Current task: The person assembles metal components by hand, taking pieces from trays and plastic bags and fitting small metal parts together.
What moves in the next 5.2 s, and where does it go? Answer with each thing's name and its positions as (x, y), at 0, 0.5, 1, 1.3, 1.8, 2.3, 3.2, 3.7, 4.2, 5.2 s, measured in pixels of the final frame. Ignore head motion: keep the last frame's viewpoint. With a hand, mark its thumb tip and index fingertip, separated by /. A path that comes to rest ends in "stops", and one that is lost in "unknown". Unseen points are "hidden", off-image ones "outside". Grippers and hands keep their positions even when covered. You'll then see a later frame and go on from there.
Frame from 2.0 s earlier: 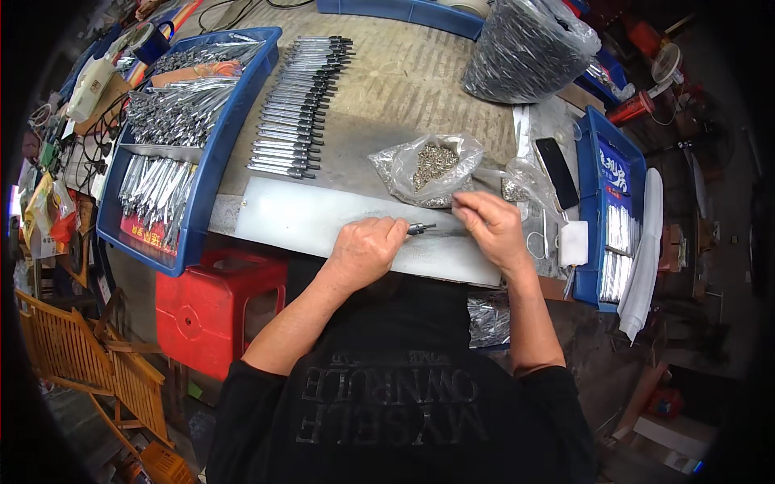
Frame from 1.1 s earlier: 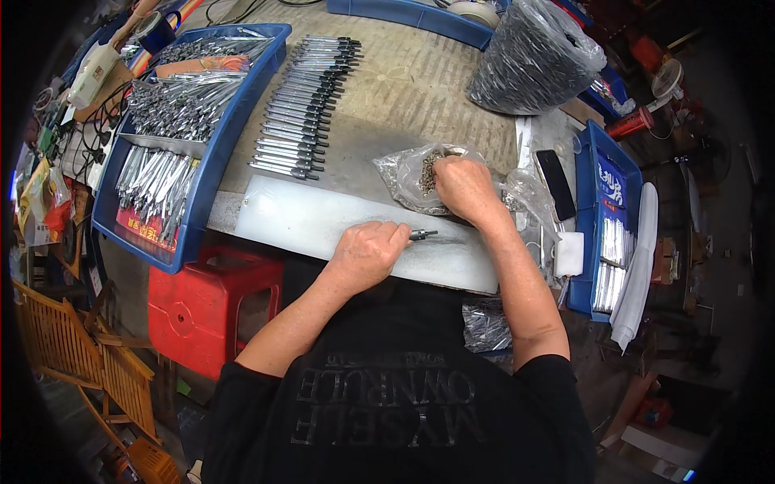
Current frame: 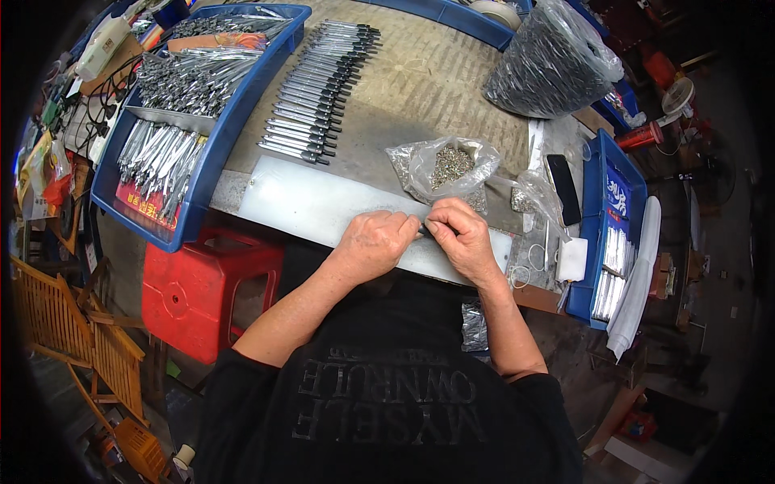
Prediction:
tiny metal fastener: hidden hidden hidden hidden hidden hidden hidden hidden (455, 179) (454, 231)
right hand: (431, 225)/(434, 220) (439, 226)/(442, 221) (438, 229)/(442, 223) (438, 226)/(443, 226) (437, 223)/(446, 221) (458, 170)/(460, 164) (450, 175)/(451, 176) (452, 172)/(454, 173) (461, 183)/(464, 181) (460, 234)/(465, 234)

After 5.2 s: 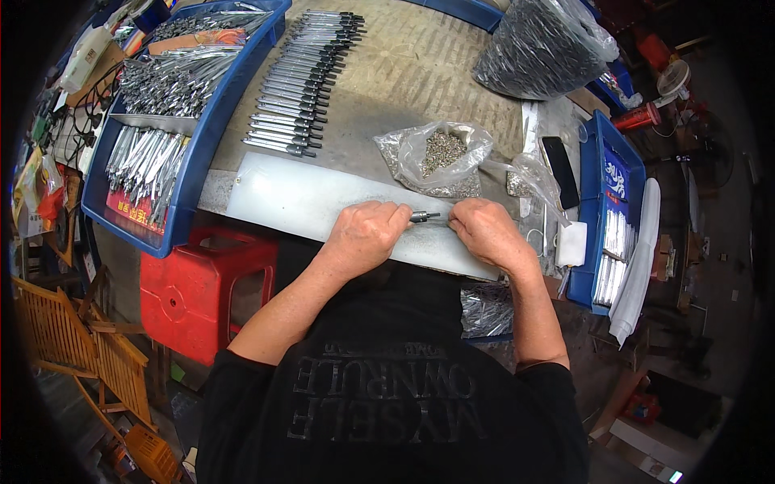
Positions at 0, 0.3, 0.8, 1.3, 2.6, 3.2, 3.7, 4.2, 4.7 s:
metal compass with black head: hidden hidden (418, 217) (417, 217) (418, 215) (418, 219) (424, 219) (418, 225) (417, 235)
tiny metal fastener: (449, 219) (449, 218) (435, 209) hidden hidden hidden hidden hidden hidden
right hand: (455, 222)/(461, 221) (458, 217)/(460, 217) (438, 210)/(440, 206) (434, 216)/(434, 210) (427, 221)/(440, 206) (426, 214)/(422, 212) (431, 210)/(424, 213) (424, 221)/(424, 223) (421, 232)/(423, 238)

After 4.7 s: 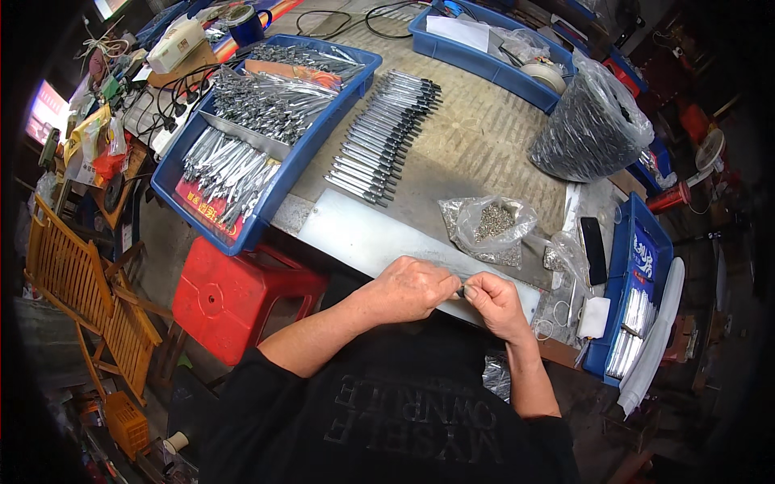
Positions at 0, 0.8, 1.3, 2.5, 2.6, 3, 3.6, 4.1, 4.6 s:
metal compass with black head: (460, 290) (417, 178) (402, 116) hidden hidden hidden hidden hidden hidden
metal compass leg with pointed tip: hidden hidden hidden hidden hidden hidden hidden (239, 157) (379, 227)
left hand: (447, 293)/(445, 288) (408, 191)/(409, 175) (393, 119)/(397, 113) (359, 154)/(360, 139) (309, 154)/(307, 137) (262, 192)/(253, 188) (247, 162)/(242, 162) (244, 151)/(240, 151) (371, 175)/(374, 176)
right hand: (464, 288)/(465, 294) (458, 281)/(467, 263) (459, 283)/(463, 267) (460, 281)/(460, 273) (462, 281)/(462, 273) (466, 278)/(465, 270) (466, 277)/(465, 270) (462, 275)/(461, 268) (456, 277)/(453, 271)

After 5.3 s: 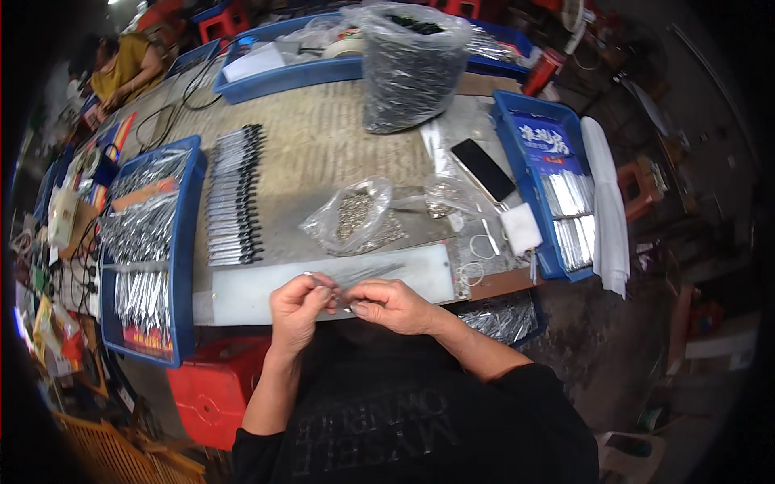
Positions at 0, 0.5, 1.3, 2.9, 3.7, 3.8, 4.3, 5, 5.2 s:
metal compass leg with pointed tip: (332, 293) (284, 288) (299, 289) (308, 289) (307, 291) (308, 291) (306, 294) (378, 290) (369, 291)
flat metal compass leg: hidden hidden hidden hidden hidden hidden (551, 171) (391, 277) (377, 284)
left hand: (331, 288)/(335, 290) (275, 274)/(278, 277) (290, 276)/(290, 279) (301, 278)/(303, 281) (301, 280)/(303, 284) (302, 279)/(304, 284) (300, 282)/(301, 285) (378, 274)/(384, 270) (370, 276)/(376, 275)
right hand: (354, 309)/(345, 299) (559, 165)/(560, 163) (561, 198)/(564, 191) (559, 197)/(561, 192) (557, 200)/(557, 197) (558, 200)/(558, 197) (557, 184)/(560, 182) (405, 297)/(402, 288) (386, 304)/(380, 296)

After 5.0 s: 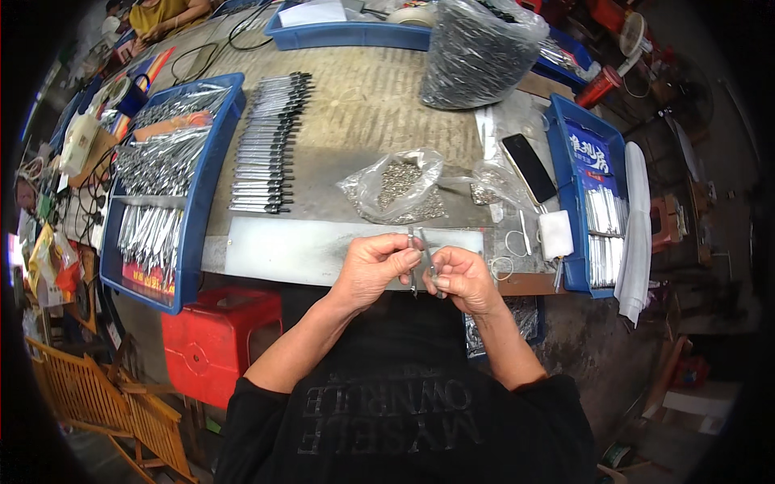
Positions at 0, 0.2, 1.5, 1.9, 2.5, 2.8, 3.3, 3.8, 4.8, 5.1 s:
flat metal compass leg: (427, 255) (410, 260) (406, 255) (406, 255) (406, 256) (405, 256) (405, 256) (406, 257) (411, 279) (410, 256)
left hand: (415, 249)/(421, 247) (406, 250)/(412, 250) (405, 251)/(411, 249) (405, 253)/(410, 250) (404, 252)/(409, 251) (403, 252)/(408, 254) (405, 254)/(409, 251) (405, 255)/(409, 255) (408, 293)/(405, 290) (408, 260)/(404, 249)
right hand: (438, 278)/(435, 269) (415, 281)/(410, 272) (403, 271)/(402, 273) (403, 271)/(402, 275) (402, 270)/(401, 276) (402, 272)/(401, 275) (402, 271)/(401, 275) (402, 272)/(401, 277) (413, 271)/(420, 272) (413, 244)/(417, 253)

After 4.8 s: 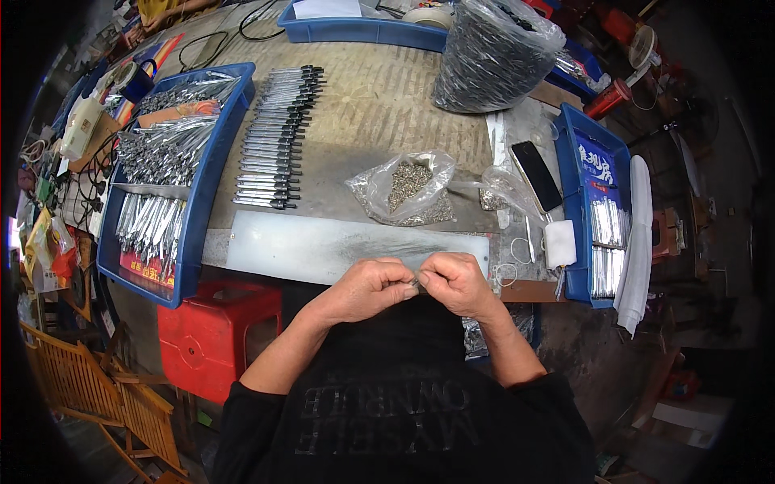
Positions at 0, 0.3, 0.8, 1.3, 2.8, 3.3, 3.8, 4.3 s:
metal compass leg with pointed tip: (413, 282) (414, 256) (384, 239) (386, 244) (389, 236) (393, 247) (398, 253) (396, 256)
flat metal compass leg: (417, 282) (416, 259) (388, 239) (390, 246) (392, 238) (396, 248) (401, 255) (397, 258)
black plastic compass head: hidden hidden hidden hidden (438, 208) (429, 235) (420, 247) (410, 252)
left hand: (414, 296)/(409, 293) (414, 263)/(411, 252) (384, 242)/(376, 243) (381, 248)/(377, 246) (384, 242)/(380, 235) (390, 253)/(385, 246) (393, 259)/(388, 255) (393, 260)/(391, 254)
right hand: (420, 275)/(426, 276) (420, 247)/(423, 257) (516, 91)/(517, 93) (504, 48)/(500, 40) (442, 201)/(434, 206) (442, 220)/(437, 224) (435, 231)/(431, 240) (424, 240)/(422, 250)

